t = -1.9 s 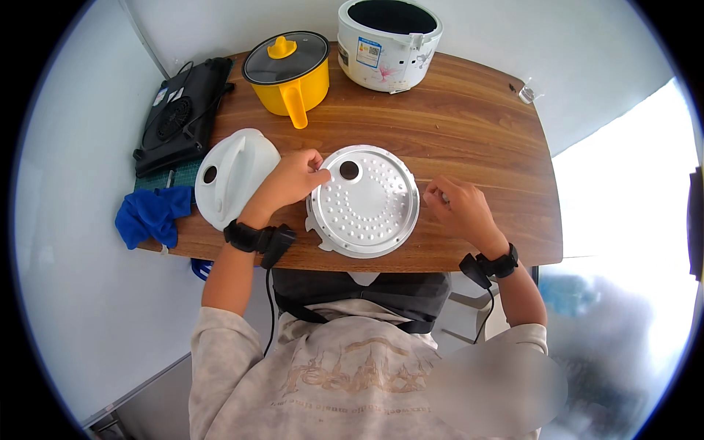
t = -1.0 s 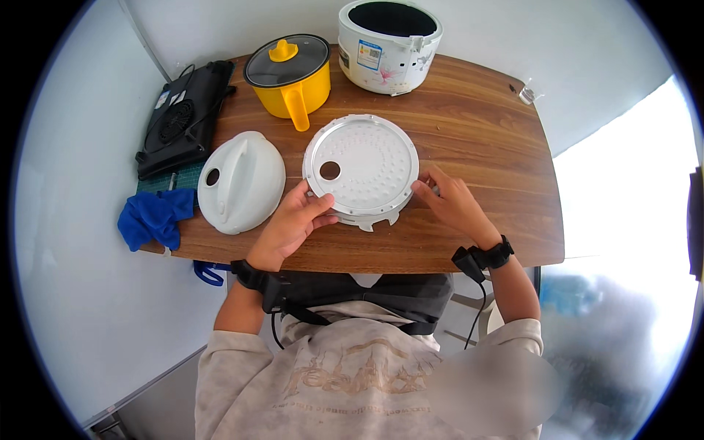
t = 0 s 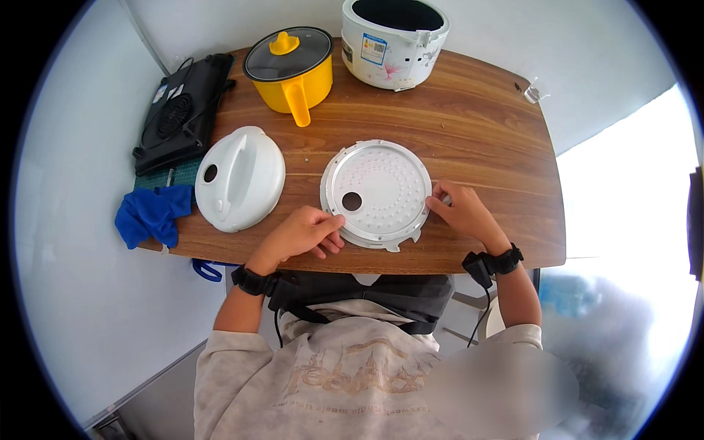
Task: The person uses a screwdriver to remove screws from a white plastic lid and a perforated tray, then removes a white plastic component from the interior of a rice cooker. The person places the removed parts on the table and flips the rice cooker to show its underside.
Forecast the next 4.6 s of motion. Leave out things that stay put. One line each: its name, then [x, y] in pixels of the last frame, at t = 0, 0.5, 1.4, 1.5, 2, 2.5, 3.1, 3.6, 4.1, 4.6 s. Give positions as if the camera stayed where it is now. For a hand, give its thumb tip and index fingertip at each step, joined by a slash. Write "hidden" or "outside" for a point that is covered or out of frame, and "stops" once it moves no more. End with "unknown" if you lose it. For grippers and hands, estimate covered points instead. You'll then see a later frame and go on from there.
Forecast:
gray-handled screwdriver: [447, 200] [442, 199] [443, 196] [443, 197] [444, 194] [453, 210] [465, 229] [472, 227] stops
small metal screw: [305, 155] [305, 155] [305, 155] [305, 155] [305, 155] [305, 155] hidden hidden hidden [337, 205]
left hand: [342, 218]/[341, 233] [329, 217]/[325, 177] [342, 222]/[335, 173] [344, 223]/[341, 177] [343, 225]/[345, 190] [342, 223]/[344, 190] [343, 222]/[345, 188] [317, 189]/[316, 163] [304, 163]/[301, 160] [328, 205]/[330, 201]
right hand: [428, 199]/[436, 201] [421, 201]/[439, 207] [423, 199]/[441, 204] [423, 199]/[441, 204] [419, 202]/[441, 200] [419, 203]/[422, 174] [396, 238]/[419, 180] stops

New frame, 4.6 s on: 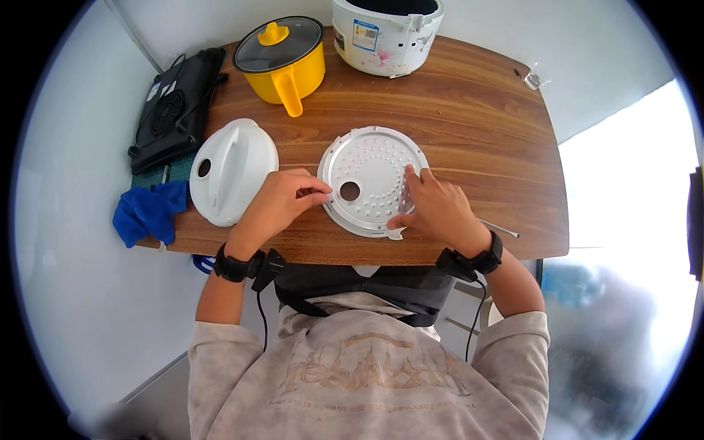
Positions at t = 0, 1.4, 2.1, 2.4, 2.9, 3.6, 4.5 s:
gray-handled screwdriver: [472, 218] [470, 219] [469, 220] [469, 218] [445, 179] [341, 166] [333, 165]
left hand: [322, 195]/[324, 192] [329, 205]/[332, 197] [341, 212]/[333, 198] stops
right hand: [391, 229]/[415, 168] [391, 228]/[415, 167] [391, 228]/[416, 168] [392, 228]/[416, 167] [431, 187]/[420, 150] [330, 169]/[341, 143] [319, 163]/[329, 137]

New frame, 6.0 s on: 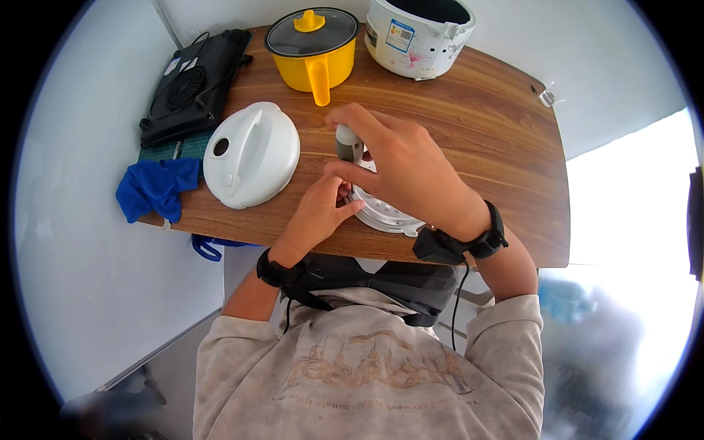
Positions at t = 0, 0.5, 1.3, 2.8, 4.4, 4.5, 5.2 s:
gray-handled screwdriver: [350, 154] [354, 155] [414, 184] [409, 184] [361, 178] stops
left hand: [362, 206]/[345, 194] [361, 206]/[346, 192] [359, 206]/[346, 179] [361, 207]/[348, 184] [364, 204]/[348, 182] [364, 205]/[348, 182] [364, 205]/[346, 188]
right hand: [328, 173]/[334, 124] [344, 168]/[347, 129] [355, 195]/[359, 188] [362, 195]/[359, 188] [357, 184]/[359, 184] stops

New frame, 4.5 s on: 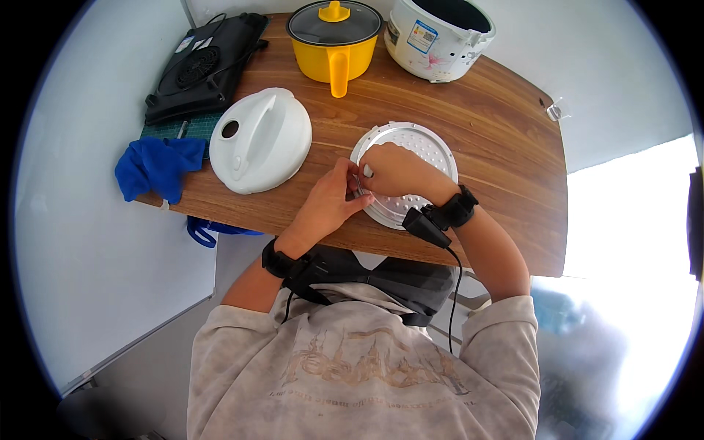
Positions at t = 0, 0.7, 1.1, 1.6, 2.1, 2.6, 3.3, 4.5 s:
gray-handled screwdriver: [371, 173] [373, 171] [374, 171] [383, 161] [411, 190] [452, 201] [441, 226] [440, 228]
left hand: [372, 200]/[357, 176] [371, 200]/[354, 181] [372, 198]/[356, 181] [369, 197]/[355, 185] [364, 197]/[355, 191] [345, 200]/[342, 193] [339, 199]/[332, 197] [355, 188]/[358, 183]
right hand: [366, 178]/[367, 179] [364, 179]/[367, 177] [364, 182]/[368, 177] [374, 171]/[372, 168] [400, 194]/[401, 184] [437, 205]/[440, 186] [422, 222]/[419, 207] [393, 220]/[395, 222]

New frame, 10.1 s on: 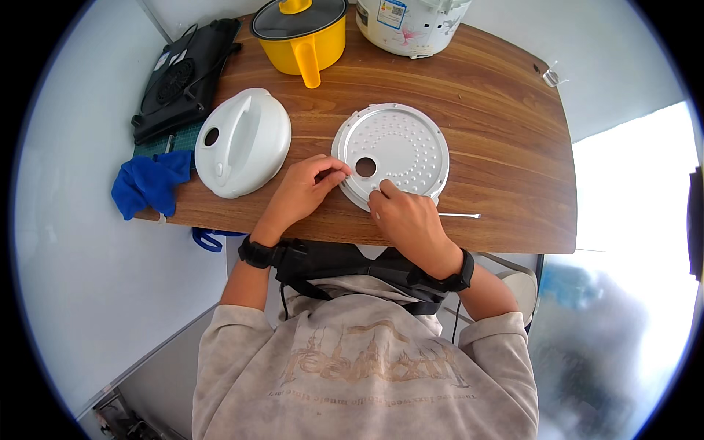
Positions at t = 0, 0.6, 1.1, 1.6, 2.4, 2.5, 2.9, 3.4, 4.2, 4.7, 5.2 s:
gray-handled screwdriver: [431, 214] [431, 214] [431, 213] [432, 212] [414, 190] [439, 179] [417, 163] [388, 171] [383, 172] stops
right hand: [383, 207]/[386, 209] [383, 207]/[386, 209] [383, 207]/[385, 209] [384, 206]/[387, 208] [404, 196]/[398, 160] [429, 191]/[421, 150] [416, 179]/[440, 138] [399, 183]/[405, 153] [401, 183]/[396, 162] [401, 182]/[396, 160] [400, 188]/[399, 169]

